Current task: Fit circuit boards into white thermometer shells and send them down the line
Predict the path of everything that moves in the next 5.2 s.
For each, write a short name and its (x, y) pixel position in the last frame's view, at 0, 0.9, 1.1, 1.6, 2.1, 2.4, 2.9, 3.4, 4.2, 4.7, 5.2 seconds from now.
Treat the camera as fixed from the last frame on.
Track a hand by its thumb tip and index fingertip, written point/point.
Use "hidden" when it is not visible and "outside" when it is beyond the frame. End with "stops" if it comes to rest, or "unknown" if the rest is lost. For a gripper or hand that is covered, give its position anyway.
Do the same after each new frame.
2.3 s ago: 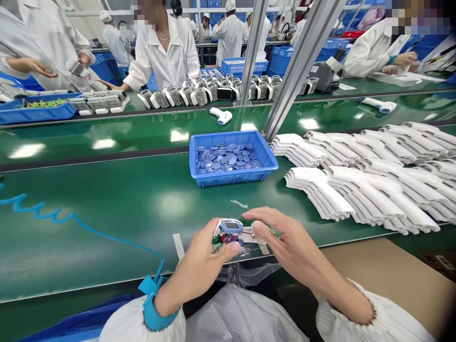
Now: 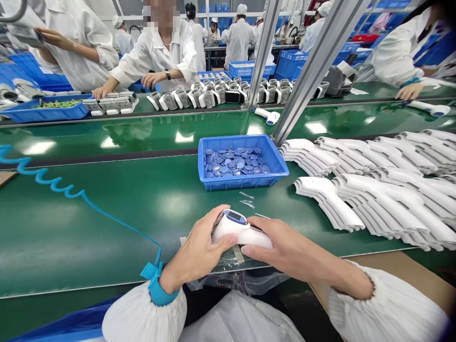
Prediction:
white thermometer body with circuit board: (239, 226) (245, 224) (246, 225) (231, 236) (242, 233) (240, 222) (211, 207) (187, 220) (211, 196) (227, 201) (222, 226)
white thermometer half shell: (241, 236) (237, 229) (238, 230) (224, 242) (235, 238) (235, 225) (209, 210) (184, 221) (211, 198) (227, 202) (222, 228)
small blue plastic cap: hidden hidden hidden hidden hidden hidden hidden (224, 159) (223, 186) (210, 202) (200, 215)
left hand: (235, 235)/(232, 212) (227, 234)/(226, 207) (230, 239)/(228, 211) (236, 245)/(237, 242) (247, 244)/(241, 238) (241, 234)/(231, 235) (204, 213)/(202, 212) (190, 199)/(193, 206) (220, 200)/(219, 184) (229, 203)/(227, 197) (207, 195)/(202, 220)
right hand: (245, 249)/(248, 242) (238, 233)/(229, 224) (242, 244)/(233, 233) (213, 202)/(229, 228) (230, 200)/(239, 225) (231, 185)/(237, 208) (223, 174)/(220, 169) (225, 165)/(226, 166) (230, 195)/(207, 173) (241, 196)/(224, 193) (220, 232)/(216, 228)

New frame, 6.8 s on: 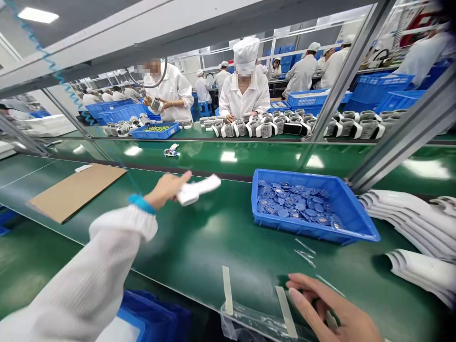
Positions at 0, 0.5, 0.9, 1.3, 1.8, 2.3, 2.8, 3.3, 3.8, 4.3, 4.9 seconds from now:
white thermometer body with circuit board: (198, 190) (231, 148) stops
white thermometer body with circuit board: (172, 150) (186, 149) (192, 149) (277, 201) (322, 289) (326, 295) (313, 273) (305, 269) (304, 277) (302, 284) (293, 293)
white thermometer half shell: (198, 190) (231, 148) stops
white thermometer half shell: hidden hidden hidden outside outside outside outside outside (343, 284) (282, 273) (287, 286)

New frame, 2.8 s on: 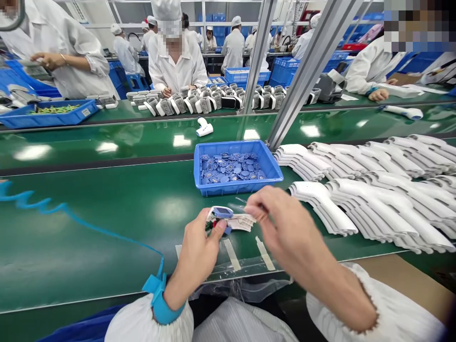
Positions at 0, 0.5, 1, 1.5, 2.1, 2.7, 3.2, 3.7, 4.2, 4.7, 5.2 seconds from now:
white thermometer body with circuit board: (229, 220) (221, 219) (218, 227) (218, 231) (218, 240) (180, 225) (181, 208) (212, 204) (223, 206) (221, 237) (201, 242)
white thermometer half shell: (321, 195) (318, 196) (260, 218) (219, 231) (222, 240) (186, 226) (185, 210) (213, 207) (223, 208) (221, 238) (201, 243)
small blue plastic cap: hidden hidden hidden hidden hidden hidden (229, 174) (225, 196) (212, 209) (202, 219) (174, 216)
left hand: (224, 220)/(224, 217) (216, 213)/(217, 211) (218, 209)/(228, 215) (233, 238)/(225, 230) (237, 248)/(232, 242) (183, 229)/(183, 211) (203, 211)/(194, 214) (227, 212)/(222, 205) (231, 213)/(224, 213) (211, 203)/(205, 228) (183, 195)/(188, 219)
right hand: (250, 204)/(252, 216) (320, 204)/(336, 201) (280, 223)/(278, 209) (226, 222)/(225, 219) (225, 200)/(236, 227) (229, 164)/(224, 160) (227, 174)/(222, 173) (230, 200)/(209, 186) (237, 202)/(224, 199) (222, 241)/(218, 235) (202, 243)/(205, 247)

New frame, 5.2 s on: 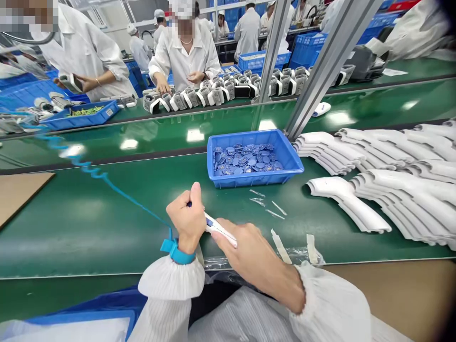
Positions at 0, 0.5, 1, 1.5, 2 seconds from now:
white thermometer body with circuit board: (215, 227) (177, 218) (195, 124) stops
white thermometer half shell: (215, 229) (177, 218) (195, 124) stops
bunch of clear film strips: (265, 202) (265, 202) (255, 191) (268, 197) (291, 214)
left hand: (197, 184)/(202, 207) (171, 196)/(157, 208) unknown
right hand: (217, 230)/(219, 235) (264, 211)/(259, 207) (263, 192)/(260, 194) (274, 200)/(271, 197) (296, 215)/(288, 221)

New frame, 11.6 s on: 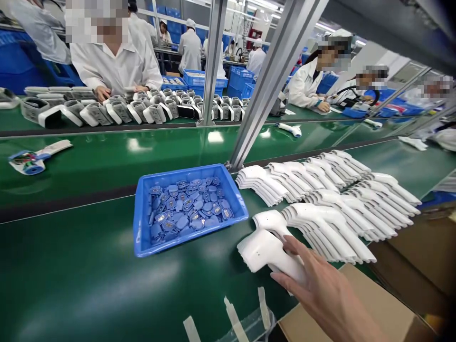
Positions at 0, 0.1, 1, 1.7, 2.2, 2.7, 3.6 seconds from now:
white thermometer body with circuit board: (39, 157) (39, 157) outside outside outside outside outside
white thermometer half shell: (271, 254) (269, 250) hidden (275, 267) (275, 267) (278, 259) (281, 262)

